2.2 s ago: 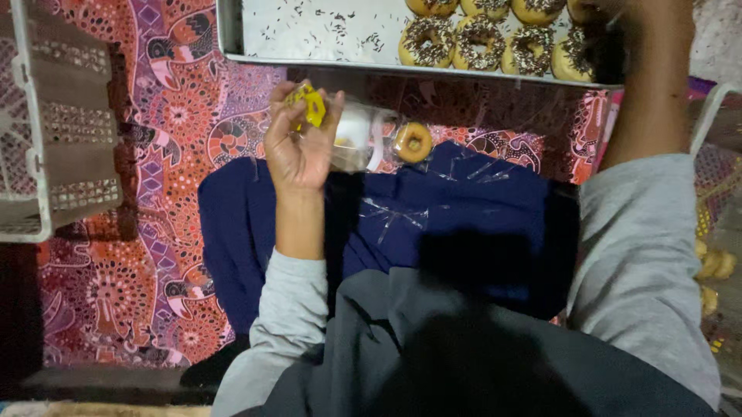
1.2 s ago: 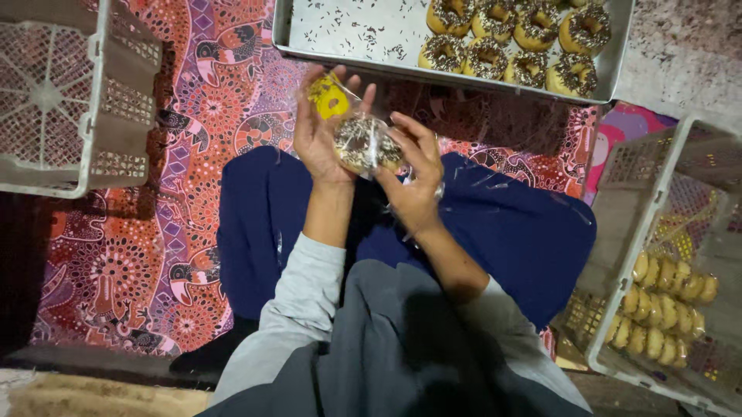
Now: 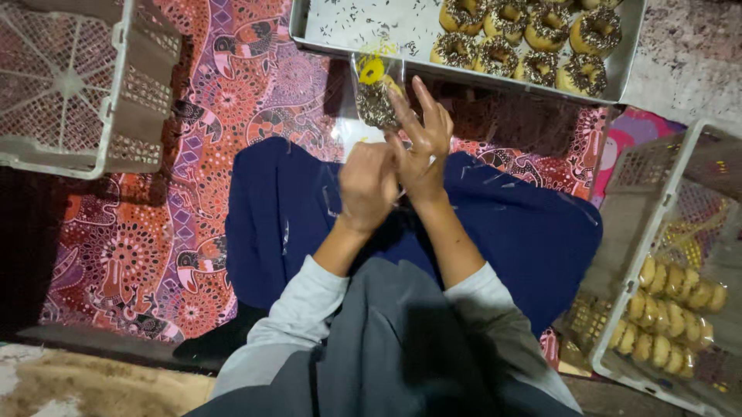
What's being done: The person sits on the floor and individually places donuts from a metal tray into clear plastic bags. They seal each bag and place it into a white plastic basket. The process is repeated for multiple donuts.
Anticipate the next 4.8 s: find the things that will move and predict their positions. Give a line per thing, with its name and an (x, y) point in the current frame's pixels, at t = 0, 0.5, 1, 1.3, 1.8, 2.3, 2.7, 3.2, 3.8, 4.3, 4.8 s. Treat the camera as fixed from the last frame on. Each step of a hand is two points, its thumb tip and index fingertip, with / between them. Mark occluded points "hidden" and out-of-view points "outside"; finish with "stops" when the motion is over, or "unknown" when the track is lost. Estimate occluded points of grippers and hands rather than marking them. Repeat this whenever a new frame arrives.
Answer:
clear plastic bag with yellow logo: (377, 93) (362, 109) (310, 209) (305, 218) (300, 205) (316, 220) (308, 206) (440, 149) (434, 150) (395, 160) (514, 176)
chocolate sprinkle donut: (378, 104) (369, 114) (311, 219) (307, 225) (303, 218) (317, 225) (308, 204) (442, 150) (433, 150) (395, 161) (514, 176)
donut in clear wrapper: (436, 144) (436, 144) (436, 144) (436, 144) (436, 144) (436, 144) (436, 144) (420, 148) (402, 151) (396, 168) (495, 161)
left hand: (395, 154)/(396, 145) (395, 182)/(384, 151) (285, 193)/(292, 192) (290, 201)/(290, 188) (277, 201)/(279, 191) (288, 201)/(297, 198) (285, 207)/(289, 226) (418, 135)/(407, 128) (415, 147)/(413, 144) (358, 139)/(372, 156) (359, 125)/(353, 116)
right hand: (389, 130)/(394, 91) (383, 133)/(397, 92) (316, 199)/(308, 194) (299, 209)/(290, 192) (340, 220)/(333, 183) (325, 189)/(319, 188) (333, 201)/(343, 207) (452, 140)/(453, 137) (430, 141)/(430, 135) (395, 152)/(401, 141) (538, 174)/(529, 158)

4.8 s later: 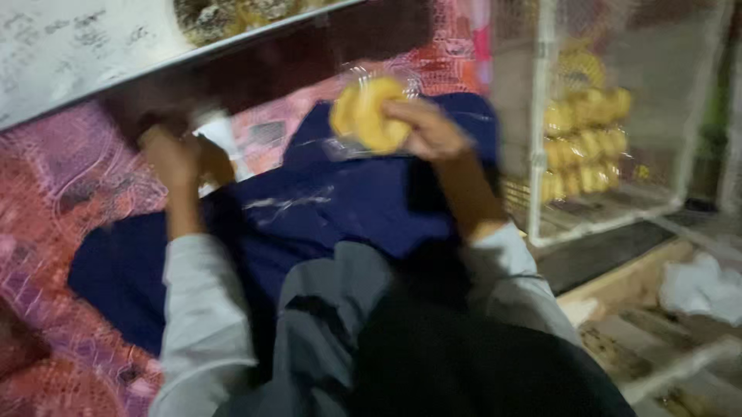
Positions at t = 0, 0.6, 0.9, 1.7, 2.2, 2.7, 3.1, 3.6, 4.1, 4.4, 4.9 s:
clear plastic bag with yellow logo: (216, 148) (195, 132) (237, 119) (140, 112) (76, 115) (67, 134) (84, 175) (75, 131) (106, 168) (63, 145) (107, 192)
chocolate sprinkle donut: hidden hidden hidden hidden outside (92, 167) (127, 203) (92, 167) (134, 185) (72, 175) (92, 217)
left hand: (195, 128)/(180, 122) (192, 129)/(177, 119) (245, 140)/(239, 124) (114, 169)/(55, 157) outside outside outside (137, 185)/(77, 168) (4, 191)/(5, 164) (107, 193)/(41, 195) (205, 251)/(136, 246)
right hand: (402, 102)/(387, 80) (544, 40)/(569, 22) (316, 98)/(319, 68) (186, 150)/(148, 119) outside (131, 198)/(96, 122) (161, 223)/(131, 191) (130, 192)/(79, 156) (153, 213)/(109, 184) (128, 183)/(77, 142) (158, 207)/(123, 168)

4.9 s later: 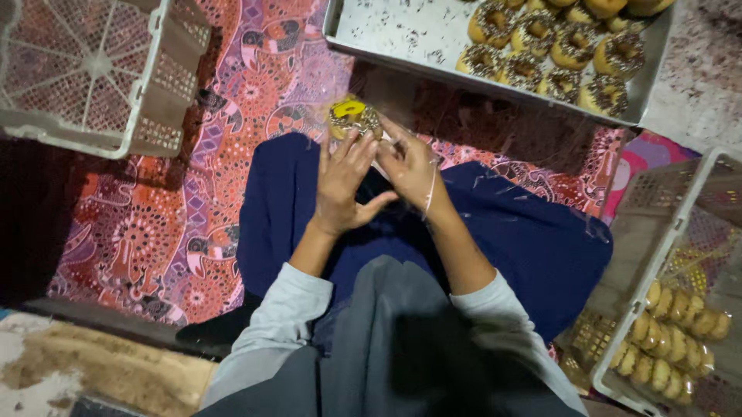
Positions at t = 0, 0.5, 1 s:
clear plastic bag with yellow logo: (354, 122) (312, 208) (318, 208)
chocolate sprinkle donut: (354, 124) (315, 222) (324, 217)
left hand: (389, 188)/(371, 152) (290, 186)/(299, 184) (310, 193)/(313, 185)
right hand: (379, 147)/(381, 115) (313, 206)/(319, 206) (315, 189)/(300, 167)

